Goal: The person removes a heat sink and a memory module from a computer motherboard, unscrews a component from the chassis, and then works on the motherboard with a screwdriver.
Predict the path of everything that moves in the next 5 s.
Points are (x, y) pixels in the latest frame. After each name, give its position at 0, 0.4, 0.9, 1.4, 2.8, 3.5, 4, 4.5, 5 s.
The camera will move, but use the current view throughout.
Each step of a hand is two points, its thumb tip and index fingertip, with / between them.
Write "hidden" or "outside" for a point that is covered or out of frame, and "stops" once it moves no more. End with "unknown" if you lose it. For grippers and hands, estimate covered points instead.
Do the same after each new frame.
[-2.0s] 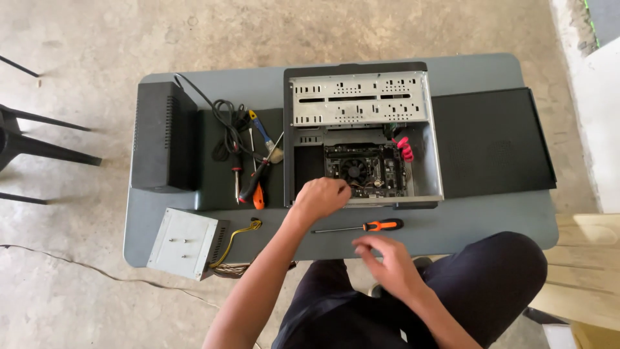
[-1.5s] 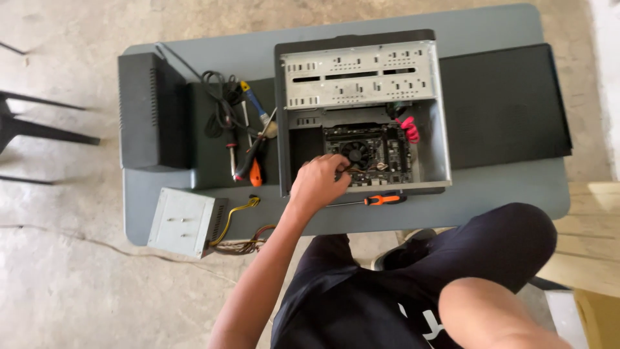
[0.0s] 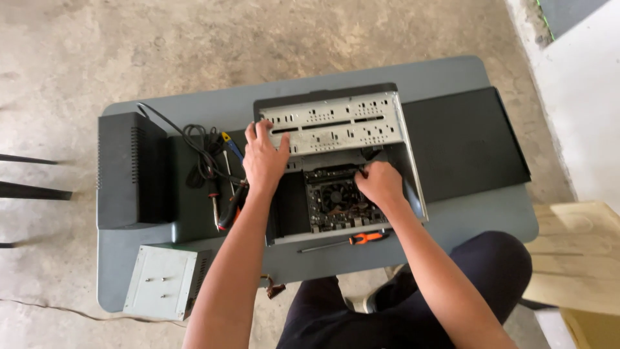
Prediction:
red coiled SATA cable: (386, 177) (386, 177) (379, 188) (375, 194) (364, 208) (192, 190) (201, 221) stops
left hand: (286, 137)/(271, 128) (287, 137)/(272, 130) (286, 137)/(271, 129) (286, 136)/(271, 129) (290, 137)/(274, 130) (213, 210)/(194, 197) (233, 177)/(206, 159) (293, 161)/(273, 141) (345, 198)/(332, 187)
right hand: (359, 175)/(366, 187) (402, 166)/(392, 170) (384, 176)/(385, 181) (384, 169)/(387, 174) (362, 178)/(370, 182) (361, 210)/(366, 211) (357, 213)/(362, 215) (358, 206)/(367, 209) (365, 203)/(369, 205)

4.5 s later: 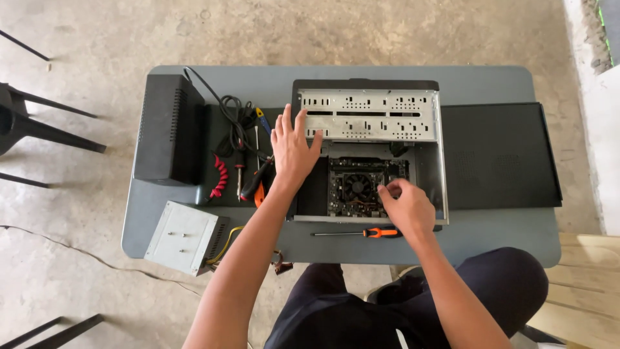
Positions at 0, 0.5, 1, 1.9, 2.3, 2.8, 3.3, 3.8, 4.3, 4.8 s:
left hand: (320, 134)/(305, 112) (366, 179)/(354, 167) (338, 189)/(340, 183) stops
right hand: (378, 188)/(385, 193) (385, 187)/(388, 190) (378, 183)/(380, 182) (377, 187)/(378, 180) (374, 180)/(385, 193) (372, 190)/(377, 189) stops

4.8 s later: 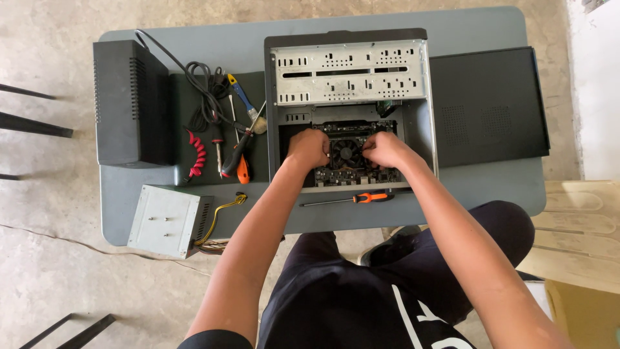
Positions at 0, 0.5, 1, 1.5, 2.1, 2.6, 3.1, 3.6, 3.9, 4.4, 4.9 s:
CPU heat sink with fan: (346, 153) (346, 153) (346, 153) (346, 152) (350, 139) (360, 120) (336, 103) (264, 116) (188, 144) (243, 149) (245, 149)
left hand: (325, 159)/(327, 156) (326, 160)/(329, 153) (329, 170)/(326, 148) (334, 172)/(340, 123) (344, 167)/(340, 129) (356, 156)/(349, 116) (322, 121)/(327, 105) (235, 119)/(284, 125) (171, 152)/(213, 143) (225, 152)/(261, 155) (228, 150)/(250, 156)
right hand: (363, 153)/(366, 152) (361, 153)/(368, 150) (362, 151)/(366, 151) (362, 150)/(366, 149) (370, 135)/(367, 138) (397, 101)/(379, 124) (380, 99)/(375, 120) (368, 117)/(373, 126) (370, 125)/(374, 132) (367, 127)/(370, 132) (366, 131)/(370, 136)

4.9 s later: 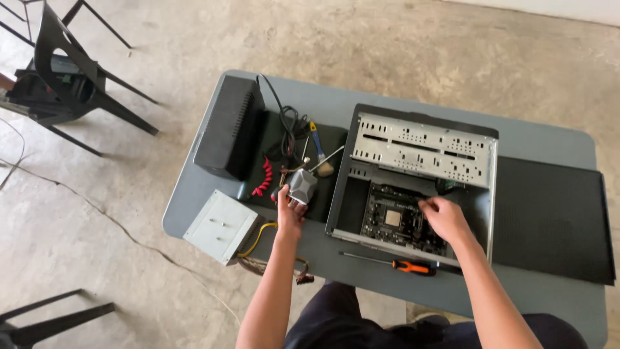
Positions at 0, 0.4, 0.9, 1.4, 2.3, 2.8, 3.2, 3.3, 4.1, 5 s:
CPU heat sink with fan: (302, 185) (315, 187) (312, 193) (315, 198) stops
left hand: (285, 182)/(300, 193) (299, 185)/(317, 203) (295, 194)/(317, 209) (296, 202)/(314, 217) (369, 191)/(364, 193) (368, 188)/(365, 192) (364, 190)/(362, 192) (364, 191)/(361, 192) (374, 190)/(378, 189) (371, 189)/(375, 189)
right hand: (419, 202)/(422, 208) (416, 201)/(418, 207) (418, 200)/(418, 204) (415, 202)/(416, 205) (437, 208)/(434, 208) (423, 200)/(426, 201) (423, 203)/(423, 204) (423, 204)/(423, 205) (423, 206)/(421, 201) (420, 201)/(418, 200)

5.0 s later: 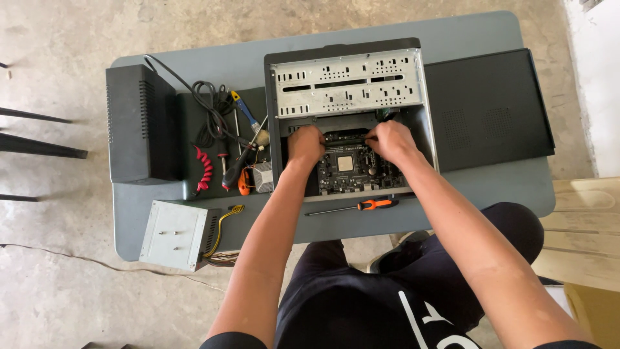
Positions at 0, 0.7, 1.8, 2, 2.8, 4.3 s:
green memory module: (345, 140) (347, 136) (497, 125) (465, 141) (446, 152) (442, 152)
left hand: (319, 146)/(323, 144) (327, 144)/(327, 139) (318, 157)/(320, 156) stops
right hand: (368, 143)/(367, 142) (367, 142)/(367, 140) (507, 152)/(513, 145) (479, 153)/(479, 150) (450, 170)/(454, 170) (449, 162)/(447, 162)

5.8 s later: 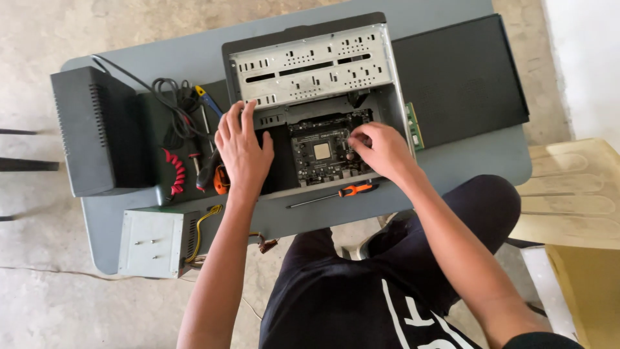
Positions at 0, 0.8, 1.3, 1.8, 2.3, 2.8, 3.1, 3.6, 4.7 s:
left hand: (266, 138)/(255, 103) (268, 139)/(257, 111) (270, 132)/(254, 106) (268, 131)/(253, 109) (268, 129)/(255, 108) (266, 130)/(254, 109) (266, 131)/(254, 109) (264, 131)/(252, 110) (259, 129)/(252, 115)
right hand: (354, 145)/(355, 141) (355, 137)/(353, 136) (355, 198)/(356, 196) (370, 139)/(370, 139) (375, 134)/(376, 137) (383, 130)/(390, 134) (380, 137)/(385, 139) (373, 147)/(378, 144) (355, 206)/(349, 188)

